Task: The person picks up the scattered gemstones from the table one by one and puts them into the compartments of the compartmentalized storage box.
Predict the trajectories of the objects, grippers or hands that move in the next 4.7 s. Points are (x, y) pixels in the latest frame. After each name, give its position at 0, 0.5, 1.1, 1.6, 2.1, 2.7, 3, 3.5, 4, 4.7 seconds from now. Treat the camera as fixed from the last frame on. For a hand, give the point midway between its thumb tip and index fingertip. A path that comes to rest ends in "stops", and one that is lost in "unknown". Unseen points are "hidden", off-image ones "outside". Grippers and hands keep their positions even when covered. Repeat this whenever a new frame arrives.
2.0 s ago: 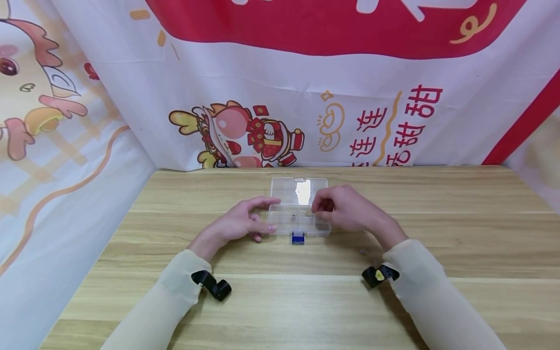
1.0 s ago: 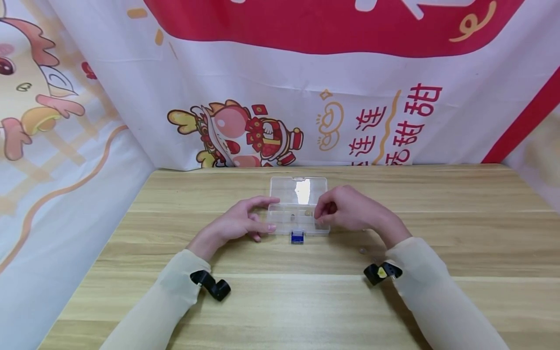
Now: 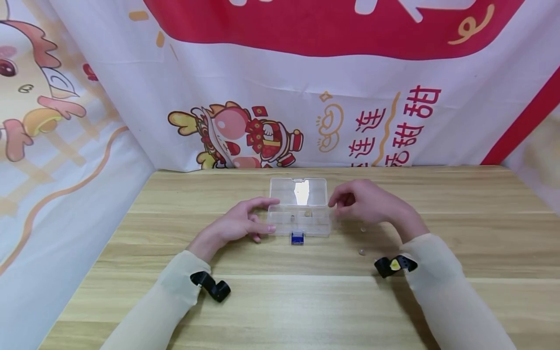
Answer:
right hand: (329, 212) (345, 217) (355, 224) (353, 221) (355, 224) (356, 224) (357, 225) (356, 224) (347, 222) (346, 221)

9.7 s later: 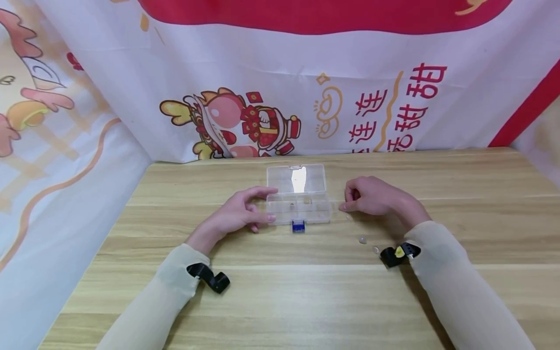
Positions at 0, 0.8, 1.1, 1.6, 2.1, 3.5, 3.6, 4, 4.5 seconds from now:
tiny pale gemstone: hidden hidden hidden (340, 208) (340, 208) (329, 191) (327, 192) (313, 200) (303, 209)

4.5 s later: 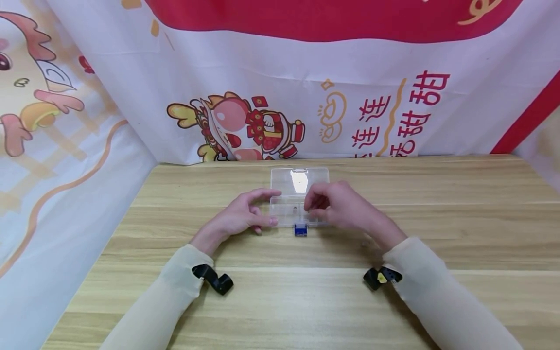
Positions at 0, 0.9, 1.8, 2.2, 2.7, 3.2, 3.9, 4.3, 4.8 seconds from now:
small clear gemstone: (351, 221) (351, 221) (351, 221) (351, 221) (351, 221) (351, 221) (350, 222) (347, 219) (333, 210)
right hand: (303, 212) (298, 217) (320, 194) (333, 198) (344, 213) (345, 220) (348, 223) (346, 219) (331, 209)

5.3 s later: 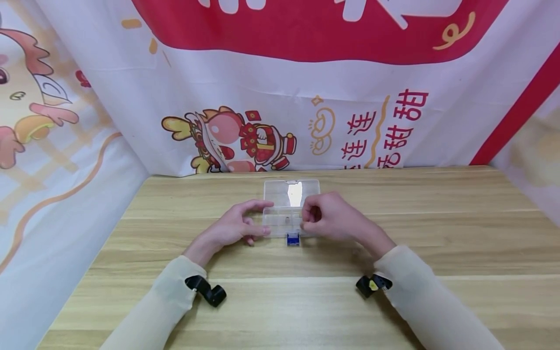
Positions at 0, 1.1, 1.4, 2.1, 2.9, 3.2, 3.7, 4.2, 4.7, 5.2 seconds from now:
small clear gemstone: (303, 225) (290, 229) (290, 230) hidden hidden hidden hidden hidden hidden hidden
round silvery gemstone: (355, 253) (355, 253) (355, 253) (355, 253) (355, 253) (355, 253) (350, 248) (327, 220) (308, 214) (295, 213)
right hand: (301, 224) (286, 229) (286, 229) (301, 226) (349, 252) (350, 253) (344, 249) (323, 223) (304, 214) (291, 214)

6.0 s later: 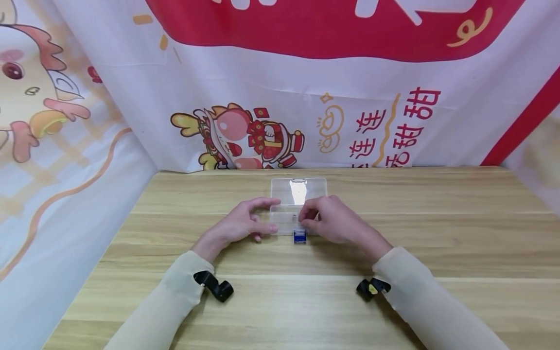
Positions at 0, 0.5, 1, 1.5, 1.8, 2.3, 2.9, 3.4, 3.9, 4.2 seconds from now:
round silvery gemstone: (300, 223) (286, 218) (285, 223) (286, 225) (285, 226) hidden hidden hidden hidden hidden
right hand: (297, 224) (282, 220) (281, 226) stops

